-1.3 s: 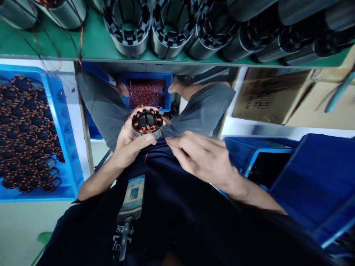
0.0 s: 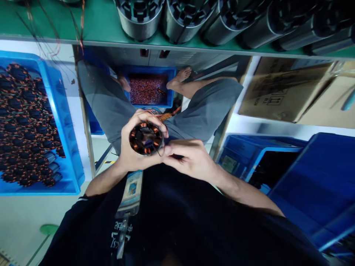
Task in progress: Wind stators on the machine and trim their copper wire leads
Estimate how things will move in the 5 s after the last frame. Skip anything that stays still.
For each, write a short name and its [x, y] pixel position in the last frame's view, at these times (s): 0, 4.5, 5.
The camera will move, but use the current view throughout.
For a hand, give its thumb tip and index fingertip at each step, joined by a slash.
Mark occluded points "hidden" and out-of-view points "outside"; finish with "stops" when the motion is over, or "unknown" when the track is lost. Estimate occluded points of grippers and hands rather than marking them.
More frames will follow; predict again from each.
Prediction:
copper-wound stator: [146, 138] [172, 156] [166, 167]
left hand: [173, 163]/[161, 127] [181, 160]/[186, 150] [169, 171]/[177, 160]
right hand: [157, 160]/[163, 158] [211, 183]/[214, 163] unknown

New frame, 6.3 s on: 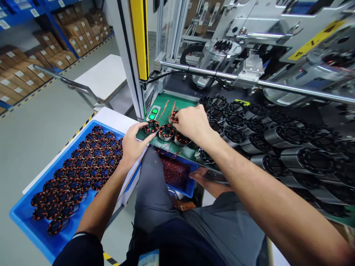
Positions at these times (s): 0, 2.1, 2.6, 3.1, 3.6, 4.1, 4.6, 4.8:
copper-wound stator: [152, 128] [189, 148] hidden hidden hidden hidden hidden hidden
copper-wound stator: [175, 118] [221, 221] [231, 236] [226, 218] [215, 213] [234, 248] [232, 262] [237, 263]
left hand: [154, 134]/[149, 125] [237, 228]/[221, 213] [253, 258]/[238, 230] [235, 229]/[232, 217] [224, 224]/[219, 208] outside/[250, 230] outside/[247, 249] outside/[245, 246]
right hand: [176, 119]/[179, 122] outside [240, 247]/[238, 231] [234, 262]/[233, 252] [231, 258]/[234, 252] [265, 249]/[249, 251] [250, 246]/[254, 247] [259, 250]/[264, 251]

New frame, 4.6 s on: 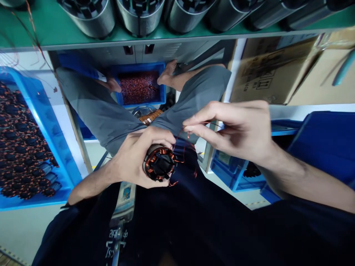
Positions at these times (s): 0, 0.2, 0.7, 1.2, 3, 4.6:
copper-wound stator: [159, 163] [167, 158] [139, 150] [142, 144] [158, 145] [168, 155]
left hand: [177, 181]/[176, 141] [179, 188]/[177, 137] [168, 170]/[151, 128] [170, 169]/[152, 126] [142, 124]/[159, 168] [167, 151]/[183, 163]
right hand: [179, 137]/[185, 133] [187, 136]/[193, 135] [187, 128]/[192, 119] [167, 142]/[174, 139] [176, 152]/[184, 162] [186, 167]/[200, 172]

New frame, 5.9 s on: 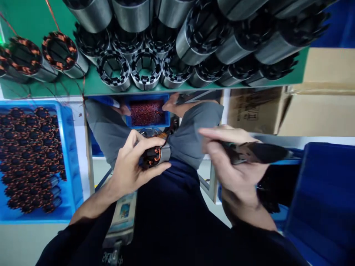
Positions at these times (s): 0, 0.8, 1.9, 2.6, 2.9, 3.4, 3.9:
copper-wound stator: [155, 154] [131, 139] [136, 140] [135, 138] [135, 128] [134, 124] [135, 135]
teal-handled wire cutters: hidden [195, 138] [158, 152] [157, 149] [147, 129] [143, 125] [146, 128]
left hand: [170, 164]/[163, 142] [131, 143]/[128, 144] [141, 148]/[135, 145] [141, 146]/[133, 144] [137, 127]/[133, 126] [135, 121]/[132, 120] [150, 149]/[130, 135]

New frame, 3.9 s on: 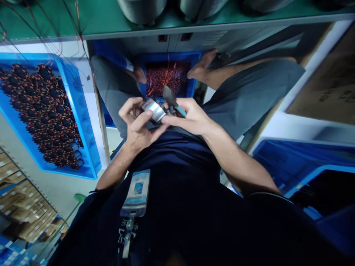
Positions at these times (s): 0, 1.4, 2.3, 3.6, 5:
copper-wound stator: [154, 112] [163, 123] [167, 128] [152, 128] [84, 151]
teal-handled wire cutters: [174, 103] [192, 129] [199, 134] [194, 128] hidden
left hand: [171, 130]/[148, 111] [163, 128]/[167, 107] [161, 134]/[154, 122] [156, 135]/[153, 129] [90, 152]/[80, 146]
right hand: [160, 121]/[162, 116] [189, 131]/[173, 114] [194, 137]/[179, 116] [165, 149]/[166, 132] unknown

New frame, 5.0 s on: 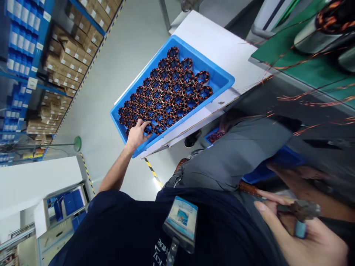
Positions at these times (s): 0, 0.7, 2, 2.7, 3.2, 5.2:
copper-wound stator: [325, 27] [325, 27] [308, 221] [326, 223] hidden [299, 211]
teal-handled wire cutters: hidden [283, 224] hidden hidden outside outside
left hand: [150, 134]/[150, 123] [167, 123]/[165, 106] outside outside unknown

